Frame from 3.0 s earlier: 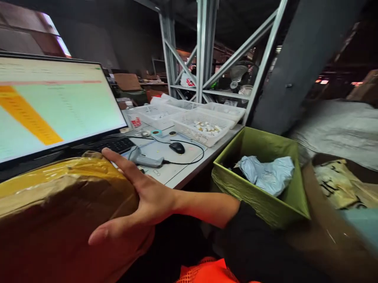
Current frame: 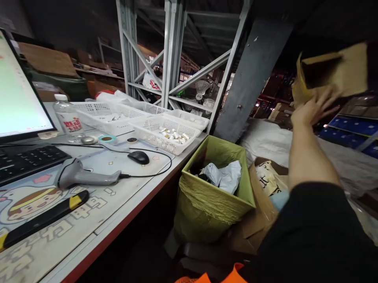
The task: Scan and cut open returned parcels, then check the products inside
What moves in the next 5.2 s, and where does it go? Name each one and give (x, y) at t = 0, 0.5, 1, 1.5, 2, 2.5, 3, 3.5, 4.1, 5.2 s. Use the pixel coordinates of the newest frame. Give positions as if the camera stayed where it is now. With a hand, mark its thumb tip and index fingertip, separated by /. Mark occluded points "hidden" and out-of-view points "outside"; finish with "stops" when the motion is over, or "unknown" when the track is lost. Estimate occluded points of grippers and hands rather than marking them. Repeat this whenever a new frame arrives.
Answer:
grey barcode scanner: (84, 175) (84, 175) (84, 175) (73, 181) (7, 182) (58, 176) (78, 174) (91, 171) stops

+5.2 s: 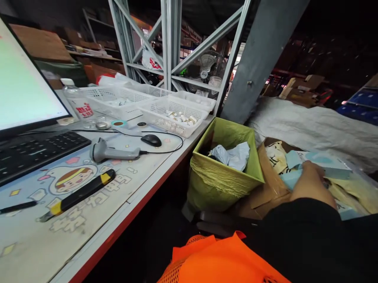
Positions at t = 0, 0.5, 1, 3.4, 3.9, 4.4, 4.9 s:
grey barcode scanner: (112, 151) (112, 151) (112, 151) hidden hidden (3, 192) (79, 161)

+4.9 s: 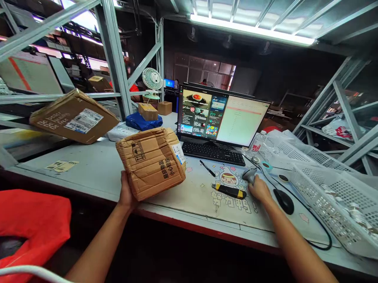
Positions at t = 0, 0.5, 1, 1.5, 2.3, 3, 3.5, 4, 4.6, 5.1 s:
grey barcode scanner: (250, 176) (255, 183) stops
crumpled printed cardboard parcel: (151, 164) (156, 168) (155, 169) (153, 169) (154, 169) (159, 169) (169, 157) (176, 177) (175, 178) (173, 171)
black and yellow utility knife: (229, 191) (229, 191) (229, 191) (229, 191) (229, 191) (229, 190) (230, 180) (222, 181) (220, 198) (222, 210)
black computer mouse: (283, 200) (282, 196) (283, 195) (284, 198) (284, 199) (290, 205) stops
left hand: (125, 168)/(141, 163) (129, 172)/(142, 167) (128, 170)/(141, 166) (127, 171)/(141, 166) (128, 170)/(142, 166) (137, 166)/(152, 165) (142, 162)/(147, 154) (174, 169)/(171, 156) (172, 165)/(169, 154) (170, 155)/(163, 152)
right hand: (250, 183)/(255, 177) (280, 194)/(287, 189) (282, 198)/(283, 190) (282, 201)/(283, 192) (283, 202)/(283, 193) (239, 189)/(237, 181) (233, 183)/(229, 177) (218, 171)/(213, 162) (216, 188)/(209, 176) (220, 199)/(214, 185)

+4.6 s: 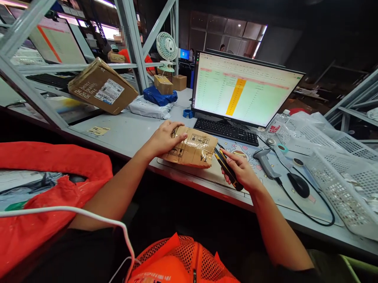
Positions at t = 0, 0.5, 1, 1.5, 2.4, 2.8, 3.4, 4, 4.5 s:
crumpled printed cardboard parcel: (189, 148) (187, 143) (158, 140) (151, 143) (187, 155) (190, 151) (182, 149) (191, 153) (194, 149)
black and yellow utility knife: (229, 169) (228, 178) (236, 187) (234, 187) (224, 176) (228, 180) hidden hidden (252, 182)
left hand: (187, 135)/(184, 126) (185, 126)/(178, 124) (160, 121)/(155, 112) (148, 124)/(139, 115) (175, 139)/(169, 133) (180, 152)/(175, 129) (176, 160)/(178, 131) (172, 160)/(179, 132) (191, 146)/(187, 132)
right hand: (226, 158)/(220, 150) (229, 168)/(224, 159) (240, 177)/(237, 168) (237, 176)/(234, 167) (219, 168)/(218, 153) (223, 177)/(221, 163) (177, 156)/(173, 147) (264, 167)/(250, 161) (210, 166)/(208, 149)

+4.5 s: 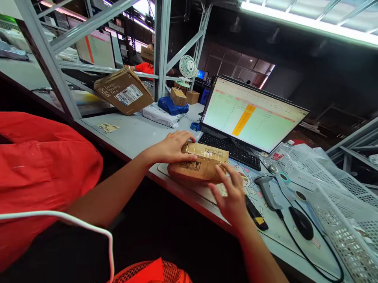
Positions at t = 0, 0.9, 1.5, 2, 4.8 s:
left hand: (199, 160)/(196, 145) (213, 152)/(199, 149) (205, 144)/(205, 142) (213, 146)/(213, 148) (236, 156)/(233, 139)
right hand: (213, 184)/(215, 166) (202, 173)/(198, 169) (201, 177)/(199, 174) (206, 167)/(207, 154) (259, 157)/(271, 142)

